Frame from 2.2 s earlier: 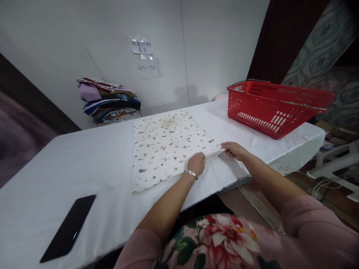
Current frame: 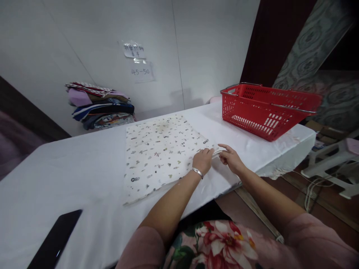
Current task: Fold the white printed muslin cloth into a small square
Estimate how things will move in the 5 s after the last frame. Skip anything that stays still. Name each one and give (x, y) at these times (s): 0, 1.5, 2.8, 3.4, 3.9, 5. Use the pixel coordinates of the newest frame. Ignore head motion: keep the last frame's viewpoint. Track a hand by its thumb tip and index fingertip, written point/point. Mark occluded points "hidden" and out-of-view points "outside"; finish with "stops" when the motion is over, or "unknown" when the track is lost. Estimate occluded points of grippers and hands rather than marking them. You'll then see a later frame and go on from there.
left hand: (210, 157)/(213, 151) (210, 153)/(215, 152) (200, 165)/(202, 167) (198, 163)/(201, 163) (196, 160)/(198, 160) (203, 162)/(205, 164)

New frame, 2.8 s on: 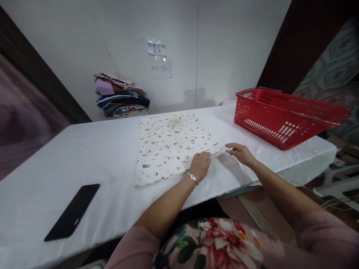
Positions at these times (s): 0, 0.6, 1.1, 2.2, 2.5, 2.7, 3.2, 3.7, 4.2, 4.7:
left hand: (207, 162)/(209, 164) (206, 160)/(208, 160) (204, 156)/(205, 157) (211, 160)/(212, 162) (211, 161)/(213, 163) (210, 160)/(211, 163) (213, 162)/(213, 166) (211, 167)/(211, 169) (214, 165)/(215, 164) (220, 165)/(221, 167)
right hand: (226, 151)/(225, 148) (225, 152)/(224, 151) (226, 152)/(225, 150) (229, 155)/(226, 153) (228, 156)/(227, 155) (228, 157)/(226, 156) (228, 158)/(225, 158) (231, 164)/(226, 162) (229, 162)/(224, 158) (229, 164)/(225, 162)

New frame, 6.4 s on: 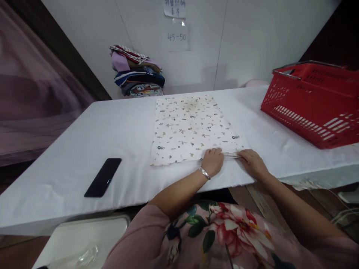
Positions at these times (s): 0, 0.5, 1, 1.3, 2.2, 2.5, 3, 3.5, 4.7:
left hand: (222, 158)/(221, 158) (213, 157)/(212, 159) (213, 160)/(215, 160) (212, 159)/(214, 159) (216, 159)/(216, 161) (215, 156)/(215, 158) (215, 155)/(215, 157) (215, 158)/(216, 158) (216, 159)/(217, 161)
right hand: (239, 157)/(236, 155) (239, 157)/(235, 154) (238, 157)/(235, 155) (239, 157)/(234, 155) (233, 155)/(229, 153) (234, 156)/(230, 154) (227, 156)/(223, 155) (225, 158)/(220, 156) (225, 160)/(219, 156)

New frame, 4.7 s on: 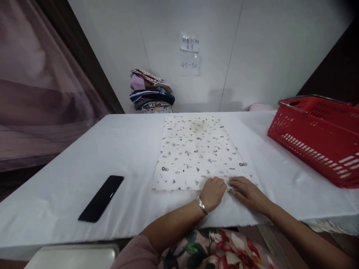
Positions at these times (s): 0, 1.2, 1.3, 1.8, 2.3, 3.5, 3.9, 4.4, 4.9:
right hand: (233, 190)/(226, 184) (206, 131)/(209, 128) (206, 131)/(209, 128) (203, 133)/(205, 131) (211, 162)/(211, 154) (207, 196)/(201, 188) (202, 191)/(195, 184) (185, 186)/(179, 182) (166, 187)/(162, 186)

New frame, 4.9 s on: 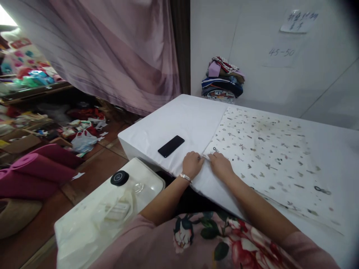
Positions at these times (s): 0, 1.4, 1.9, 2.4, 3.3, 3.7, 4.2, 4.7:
left hand: (203, 158)/(201, 160) (210, 154)/(209, 157) (208, 153)/(208, 157) (207, 155)/(207, 159) stops
right hand: (213, 161)/(209, 159) (212, 157)/(208, 156) (216, 155)/(213, 155) (209, 159)/(207, 157) (210, 157)/(207, 157) stops

